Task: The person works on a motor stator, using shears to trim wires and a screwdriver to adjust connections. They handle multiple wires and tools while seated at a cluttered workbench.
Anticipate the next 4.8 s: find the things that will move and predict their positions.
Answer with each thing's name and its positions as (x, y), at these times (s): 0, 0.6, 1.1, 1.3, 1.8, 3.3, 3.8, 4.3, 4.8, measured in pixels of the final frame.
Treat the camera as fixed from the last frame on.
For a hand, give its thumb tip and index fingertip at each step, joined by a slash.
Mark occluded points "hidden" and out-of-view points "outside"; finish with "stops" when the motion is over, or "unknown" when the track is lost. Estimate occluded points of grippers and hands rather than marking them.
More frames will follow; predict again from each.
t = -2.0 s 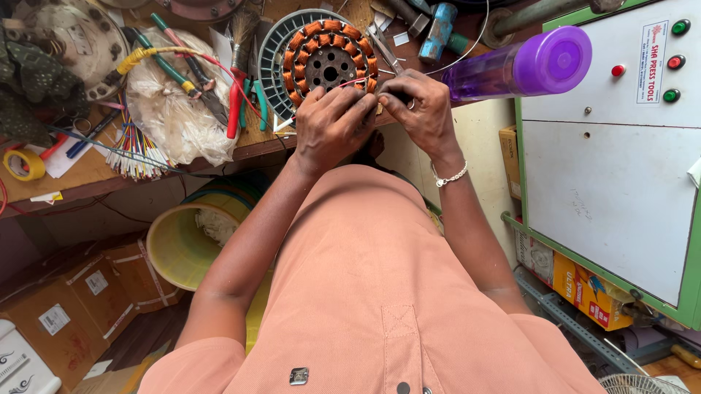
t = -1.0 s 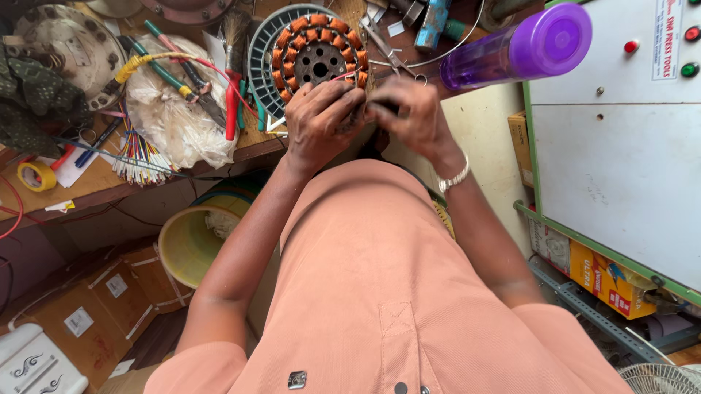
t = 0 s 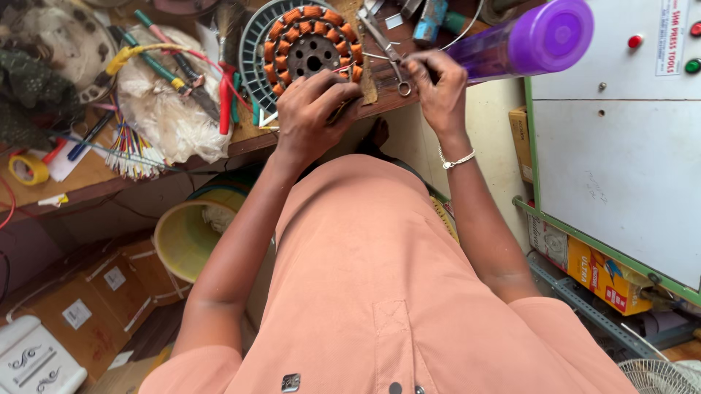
metal scissors: (388, 53) (400, 65) (428, 86) (417, 113) (370, 117) (379, 69) (388, 89) stops
red and yellow lead wires: (342, 70) (338, 98) (338, 90) (338, 86) (337, 78) hidden (328, 109) (326, 95) (324, 101)
blue lead wire: hidden hidden hidden hidden hidden hidden hidden (318, 155) (332, 162)
left hand: (359, 100)/(355, 91) (358, 97)/(356, 87) (356, 92)/(352, 82) (358, 94)/(355, 85) (353, 97)/(354, 86) (352, 92)/(352, 82) (279, 144)/(262, 124) (283, 137)/(297, 139) (263, 127)/(284, 128)
right hand: (406, 62)/(408, 63) (411, 101)/(423, 80) (410, 123)/(417, 106) (386, 160)/(394, 139) (360, 176)/(372, 126) (389, 106)/(407, 85) (359, 129)/(354, 114) (323, 166)/(319, 153) (363, 184)/(362, 178)

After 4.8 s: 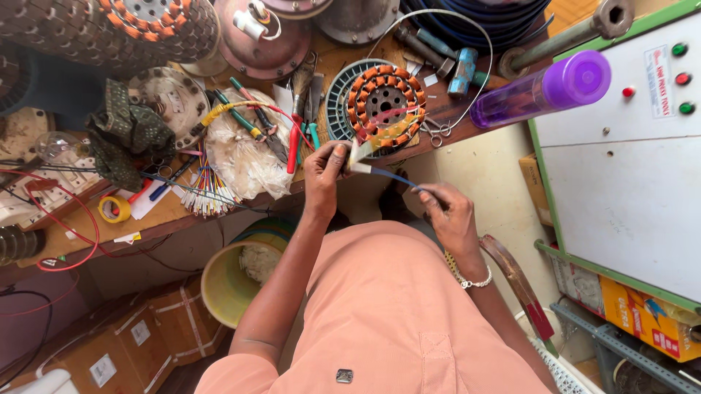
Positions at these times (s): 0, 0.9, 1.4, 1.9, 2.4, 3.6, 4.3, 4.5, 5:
red and yellow lead wires: (383, 129) (398, 149) (391, 126) (392, 143) (392, 143) (392, 143) (396, 133) (392, 129) (398, 119)
blue lead wire: (394, 176) (418, 176) (446, 174) (437, 152) hidden hidden (425, 160) (423, 160) (414, 154)
left hand: (340, 147)/(354, 149) (328, 132)/(332, 130) (421, 172)/(425, 160) (355, 78)/(350, 69) (343, 118)/(346, 113) (399, 179)/(383, 159) (387, 166)/(396, 165) (380, 165)/(389, 164) (377, 159)/(367, 137)
right hand: (421, 194)/(418, 191) (450, 194)/(444, 182) (459, 177)/(460, 173) (467, 147)/(464, 147) (456, 93)/(440, 93) (400, 164)/(395, 136) (451, 160)/(443, 161) (451, 161)/(450, 155) (445, 162)/(445, 155)

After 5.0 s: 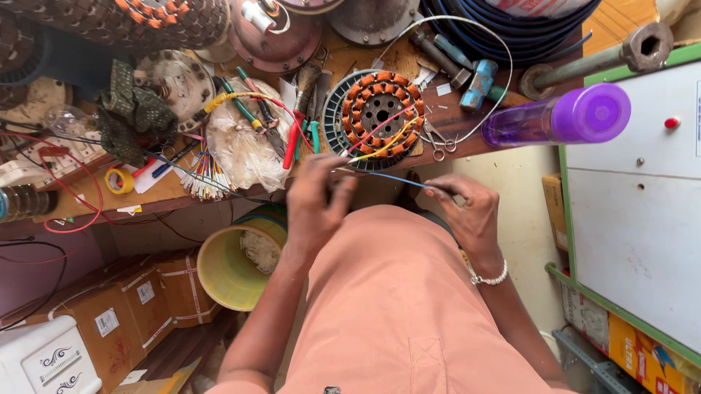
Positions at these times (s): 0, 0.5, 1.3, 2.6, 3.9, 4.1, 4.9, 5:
red and yellow lead wires: (381, 140) (376, 128) (383, 128) (375, 125) (377, 120) (387, 120) (378, 118) (377, 118)
left hand: (353, 180)/(344, 156) (371, 160)/(371, 155) (354, 145)/(354, 135) (426, 155)/(430, 145) (424, 151)/(427, 138) (425, 149)/(431, 139) (424, 142)/(429, 130) (422, 144)/(428, 131)
right hand: (428, 189)/(430, 181) (415, 188)/(422, 189) (429, 139)/(444, 122) (447, 163)/(450, 167) (433, 153)/(441, 150) (437, 131)/(443, 129) (438, 118)/(447, 112) (435, 113)/(443, 109)

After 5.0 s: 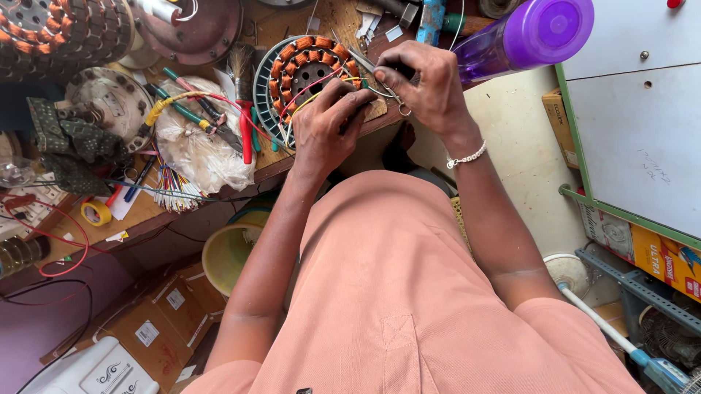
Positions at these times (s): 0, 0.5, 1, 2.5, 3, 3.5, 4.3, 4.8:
red and yellow lead wires: (312, 92) (307, 93) (307, 97) (310, 94) (307, 93) (316, 85) (320, 83) (324, 81)
left hand: (369, 109)/(370, 93) (364, 104)/(362, 94) (360, 107)/(358, 92) (366, 108)/(360, 98) (361, 104)/(361, 93) (359, 109)/(360, 94) (359, 101)/(356, 91) (359, 102)/(358, 89)
right hand: (373, 70)/(382, 62) (367, 127)/(374, 115) (370, 126)/(373, 113) (367, 80)/(375, 71) (364, 98)/(370, 89) (365, 84)/(370, 75) (363, 87)/(368, 81) (364, 97)/(369, 85)

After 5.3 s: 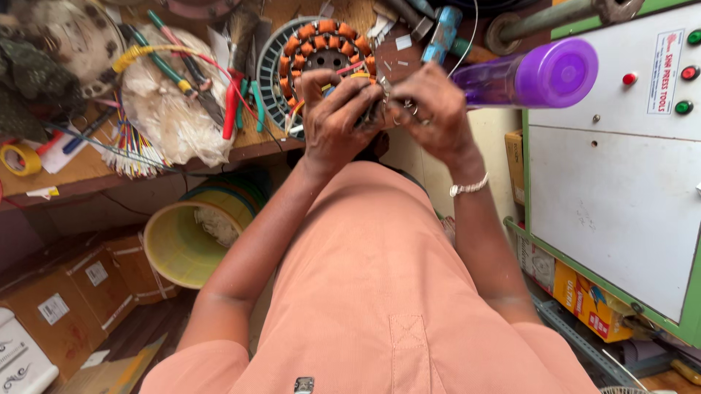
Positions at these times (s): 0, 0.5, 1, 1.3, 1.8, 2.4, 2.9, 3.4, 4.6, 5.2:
red and yellow lead wires: (345, 74) (350, 77) (351, 76) (305, 109) (303, 93) (303, 92) (307, 96) stops
right hand: (385, 103)/(393, 95) (389, 94)/(396, 83) (389, 105)/(397, 96) (398, 96)/(408, 92) (401, 88)/(412, 84) (396, 91)/(405, 77) (393, 109)/(398, 98) (390, 93)/(395, 89) (403, 95)/(402, 93) (393, 101)/(403, 92)

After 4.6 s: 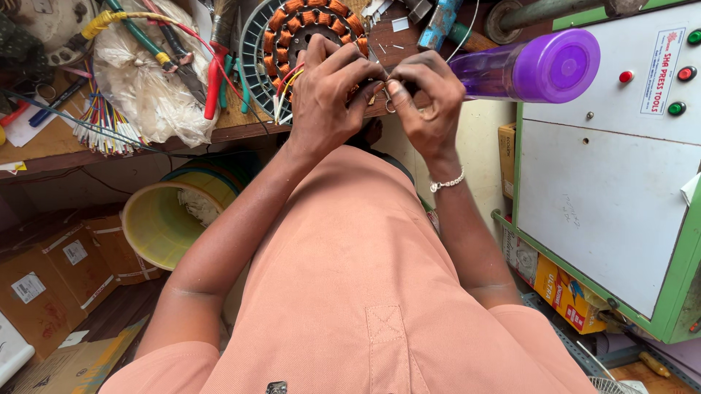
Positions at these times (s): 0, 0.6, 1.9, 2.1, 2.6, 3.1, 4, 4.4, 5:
metal scissors: (383, 74) (383, 74) (412, 79) (398, 97) (380, 116) (381, 118) (408, 97) (410, 75) (384, 83)
red and yellow lead wires: (290, 77) (289, 78) (282, 75) (285, 70) (291, 68) (289, 71) (287, 71) (284, 85) (341, 76)
left hand: (378, 84)/(376, 74) (378, 86)/(375, 78) (375, 81)/(372, 56) (375, 83)/(373, 71) (373, 87)/(374, 76) (374, 88)/(374, 78) (372, 91)/(372, 79) (375, 99)/(375, 87) (388, 148)/(377, 69)
right hand: (393, 81)/(392, 79) (383, 87)/(393, 78) (390, 117)/(405, 90) (369, 161)/(377, 116) (361, 175)/(362, 128) (365, 179)/(359, 141) (376, 154)/(385, 124) (394, 120)/(421, 111) (396, 82)/(399, 72)

